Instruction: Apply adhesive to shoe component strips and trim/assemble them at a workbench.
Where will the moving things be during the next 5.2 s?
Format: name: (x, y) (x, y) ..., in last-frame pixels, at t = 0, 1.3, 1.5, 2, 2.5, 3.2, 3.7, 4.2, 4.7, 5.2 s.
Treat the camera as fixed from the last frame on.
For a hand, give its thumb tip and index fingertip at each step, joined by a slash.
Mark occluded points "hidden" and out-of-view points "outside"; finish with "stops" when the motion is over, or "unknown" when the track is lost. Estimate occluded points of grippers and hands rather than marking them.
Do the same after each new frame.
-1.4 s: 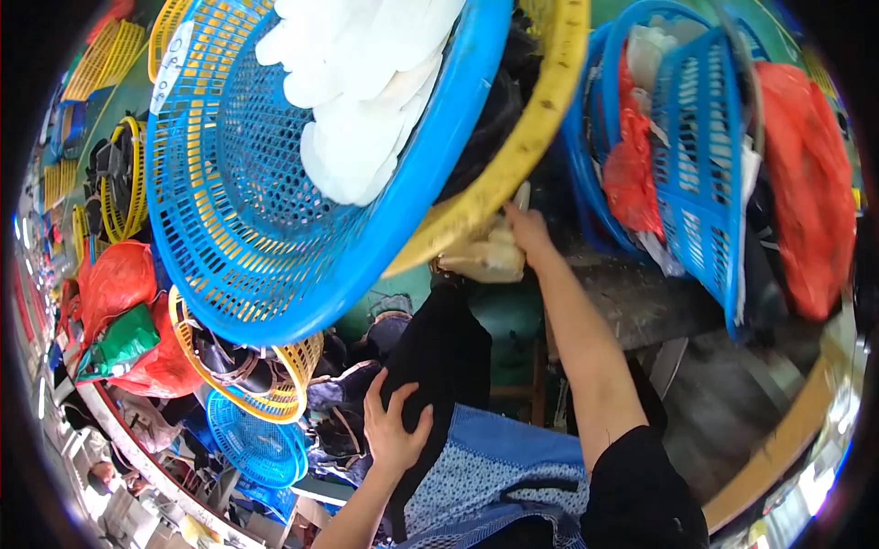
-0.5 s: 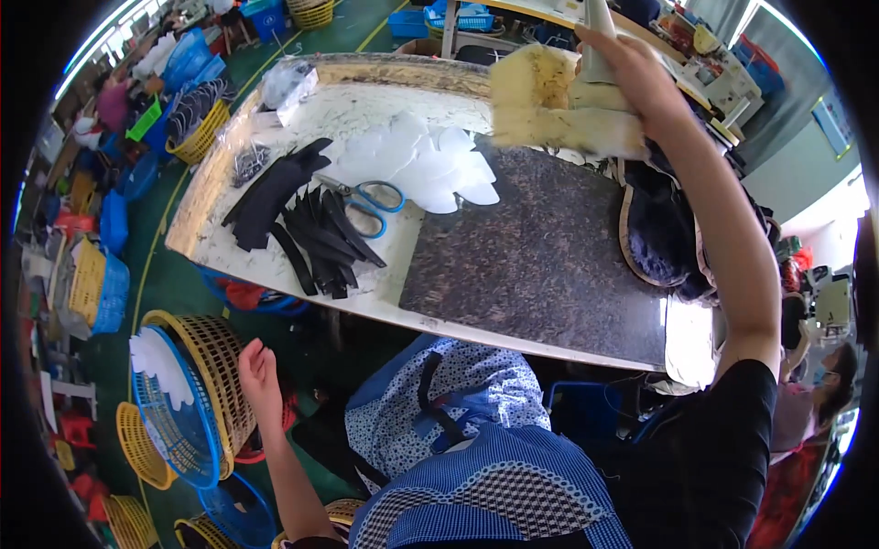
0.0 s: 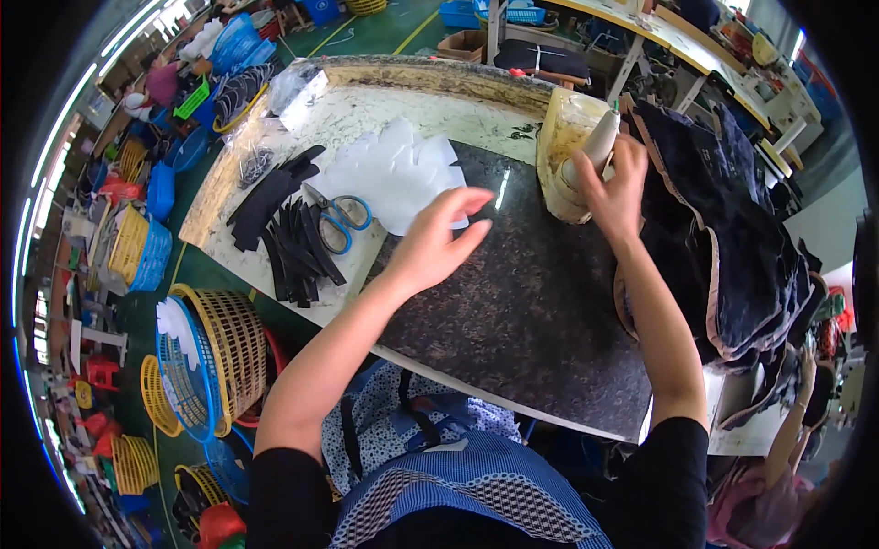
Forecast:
conical glue pot cap: (593, 148) (639, 114) (657, 72) (611, 85) stops
yellow glue brush: hidden (611, 172) (576, 157) (601, 197) (651, 187) (589, 178) (640, 225) (644, 287) (654, 251) (586, 288)
bunch of narrow black strips: (298, 251) (298, 251) (298, 251) (298, 251) (313, 241) (332, 225) (426, 216) (454, 257) (450, 250) (450, 250)
left hand: (487, 226)/(488, 199) (606, 163)/(596, 161) (557, 175)/(545, 169) (573, 221)/(559, 218) (350, 261)/(317, 225) (328, 266)/(304, 209) (390, 256)/(402, 190) (453, 318)/(463, 300) (477, 319)/(480, 306) (488, 310)/(493, 297)
right hand: (577, 156)/(606, 140) (641, 78)/(625, 92) (662, 35)/(665, 55) (622, 160)/(606, 165) (676, 167)/(668, 157) (598, 163)/(605, 160) (668, 209)/(651, 207) (674, 268)/(661, 274) (685, 239)/(674, 236) (582, 284)/(592, 284)

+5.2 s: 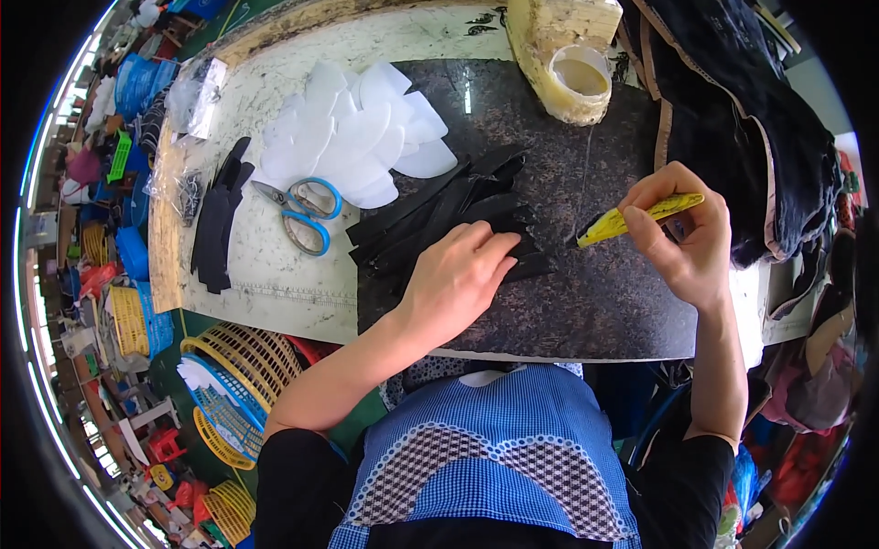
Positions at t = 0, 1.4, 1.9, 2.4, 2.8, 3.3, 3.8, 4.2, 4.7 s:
yellow glue brush: (635, 218) (709, 244) (651, 248) (656, 249) (681, 234) (667, 225) (648, 203) (654, 216) (529, 303)
narrow black strip: (527, 268) hidden (334, 141) stops
narrow black strip: hidden (458, 280) (515, 262) (515, 269) (417, 227) (300, 183) stops
narrow black strip: hidden hidden hidden hidden hidden (492, 227) (489, 227) (474, 222) (469, 255)
left hand: (510, 262)/(512, 245) (422, 146)/(409, 127) (489, 289)/(502, 275) (500, 289)/(504, 271) (341, 154)/(329, 133) (462, 251)/(468, 241) (474, 246)/(470, 224) (466, 242)/(482, 209) (484, 284)/(504, 251)
right hand: (630, 216)/(638, 210) (738, 226)/(727, 237) (662, 238)/(664, 237) (671, 243)/(670, 242) (706, 220)/(699, 226) (690, 211)/(685, 214) (667, 192)/(666, 193) (630, 202)/(630, 182) (529, 266)/(540, 251)

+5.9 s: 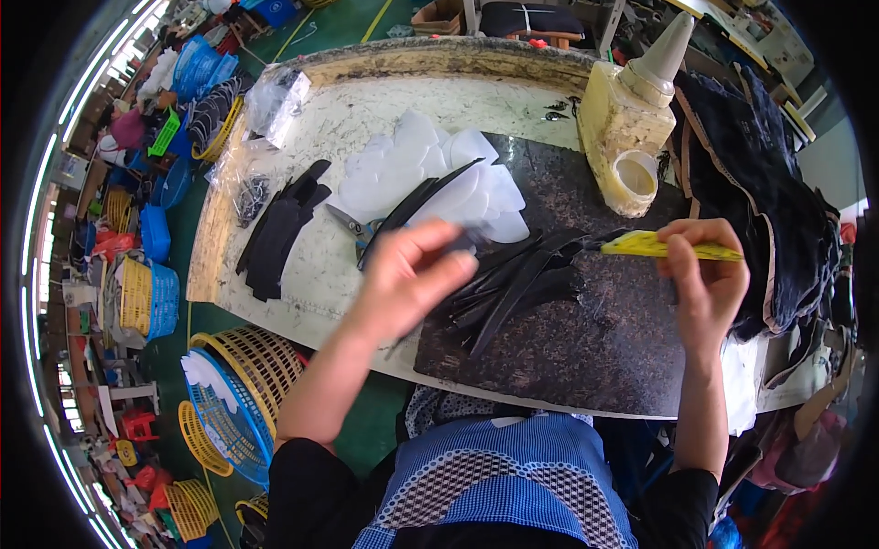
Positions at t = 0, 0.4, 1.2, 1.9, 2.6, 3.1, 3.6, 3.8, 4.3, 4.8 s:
yellow glue brush: (662, 247) (680, 272) (672, 324) (601, 325) (631, 339) (574, 354) (637, 318) (611, 339) (614, 365) (619, 322)
narrow black strip: (460, 247) (402, 244) stops
narrow black strip: hidden hidden (509, 260) (502, 343) (540, 311) (518, 344) (515, 345) (523, 344) (511, 338) (513, 343)
left hand: (471, 265)/(480, 243) (535, 278)/(530, 249) (526, 259)/(523, 243) (545, 297)/(550, 296) (558, 329)/(560, 311) (551, 342)/(551, 332) (553, 343)/(561, 331) (553, 343)/(556, 330) (545, 324)/(556, 306) (546, 328)/(553, 318)
right hand: (674, 240)/(677, 240) (694, 261)/(694, 266) (664, 294)/(664, 292) (573, 286)/(567, 276) (588, 315)/(593, 300) (568, 341)/(584, 332) (589, 325)/(592, 317) (579, 333)/(583, 319) (570, 374)/(593, 369) (598, 293)/(598, 290)

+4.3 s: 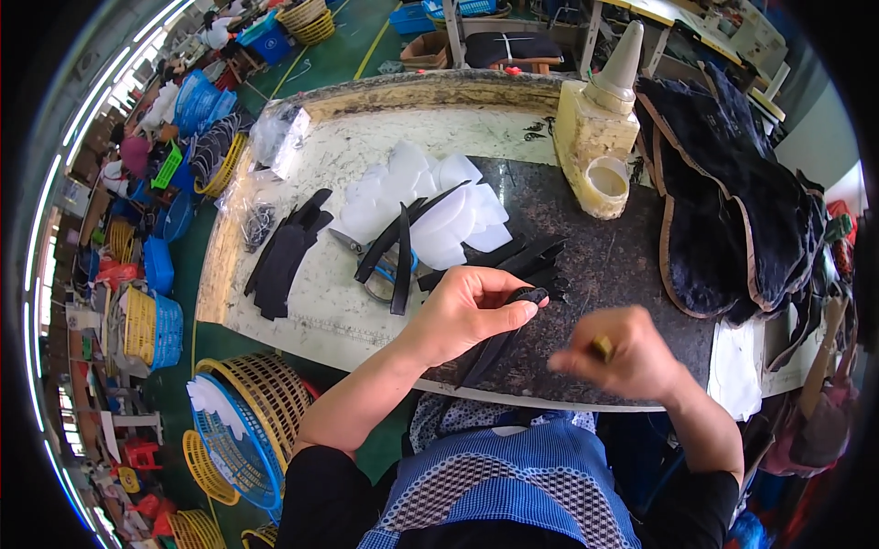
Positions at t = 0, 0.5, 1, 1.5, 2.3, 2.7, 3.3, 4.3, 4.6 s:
yellow glue brush: (602, 349) (601, 306) (607, 264) (578, 255) (683, 229) (626, 175) (687, 229) (681, 258) (690, 269)
narrow black strip: (503, 334) (505, 338) (497, 324) (493, 290) (367, 250) stops
narrow black strip: hidden hidden hidden hidden (516, 246) (505, 258) (510, 258) (418, 246) (418, 246)
left hand: (531, 314)/(541, 299) (534, 318)/(540, 311) (525, 304)/(526, 291) (504, 309)/(508, 292) (508, 261)/(504, 248) (493, 265)/(500, 251) (494, 264)/(500, 253) (532, 256)/(528, 238) (542, 267)/(546, 250)
right hand: (560, 360)/(583, 356) (577, 281)/(578, 279) (607, 272)/(626, 259) (584, 256)/(596, 249) (686, 219)/(687, 216) (636, 158)/(643, 163) (714, 210)/(703, 218) (707, 242)/(698, 247) (712, 251)/(703, 256)

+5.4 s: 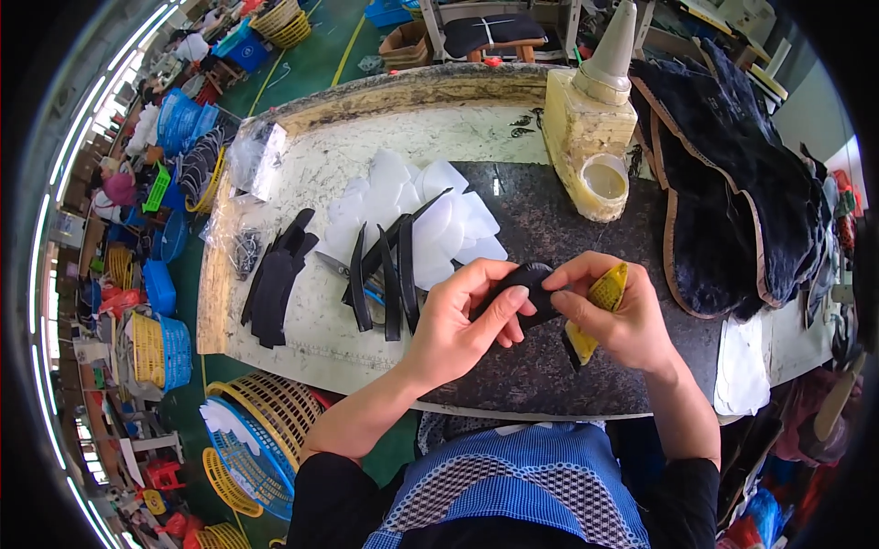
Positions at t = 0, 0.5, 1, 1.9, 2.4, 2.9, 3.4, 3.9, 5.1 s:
yellow glue brush: (595, 313) (592, 308) (657, 316) (661, 315) (650, 290) (609, 279) (599, 262) (673, 269) (527, 327)
narrow black strip: (522, 283) (509, 282) (407, 331) (378, 300) (378, 300) (378, 300) (378, 300) hidden hidden
narrow black strip: hidden hidden hidden (525, 272) (517, 285) (517, 284) (509, 284) (374, 296) hidden
narrow black strip: hidden hidden hidden hidden hidden hidden hidden (509, 260) (447, 237)
left hand: (524, 299)/(524, 276) (492, 283)/(503, 282) (395, 259)/(399, 285) (520, 288)/(514, 276) (504, 281)/(499, 274) (512, 284)/(507, 273) (492, 289)/(485, 280) (501, 268)/(498, 245) (405, 200)/(399, 184)
right hand: (559, 299)/(556, 290) (565, 287)/(558, 279) (642, 276)/(636, 278) (653, 283)/(647, 277) (662, 277)/(660, 275) (594, 279)/(617, 269) (580, 263)/(603, 256) (696, 250)/(690, 256) (493, 298)/(500, 307)

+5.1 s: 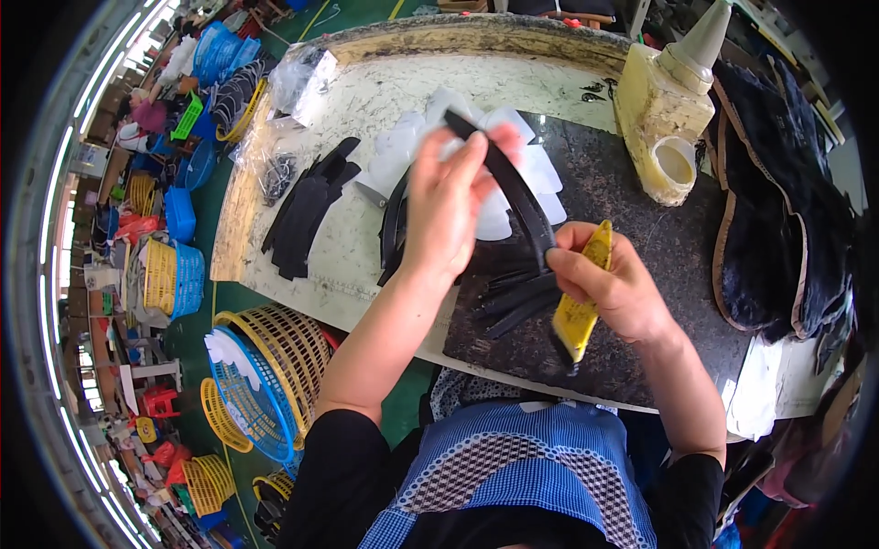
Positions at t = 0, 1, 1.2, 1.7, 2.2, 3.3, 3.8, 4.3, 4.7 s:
yellow glue brush: (582, 295) (675, 292) (662, 280) (686, 267) (649, 272) (650, 308) (670, 319) (667, 360) (649, 354)
narrow black strip: (511, 185) (436, 236) (459, 200) (421, 219) hidden hidden hidden hidden hidden
narrow black strip: hidden hidden hidden (586, 209) (585, 236) (587, 290) (613, 296) (604, 308) (604, 324)
left hand: (475, 136)/(467, 120) (439, 187)/(447, 229) (468, 206)/(458, 186) (588, 209)/(583, 217) (597, 242)/(601, 222) (603, 302)/(607, 309) (624, 315)/(625, 319) (619, 324)/(625, 320) (618, 339)/(621, 342)
right hand: (552, 258)/(556, 269) (656, 242)/(645, 263) (638, 229)/(632, 255) (660, 227)/(658, 239) (625, 225)/(618, 239) (622, 301)/(632, 294) (663, 283)/(660, 286) (647, 335)/(654, 318) (634, 334)/(645, 324)

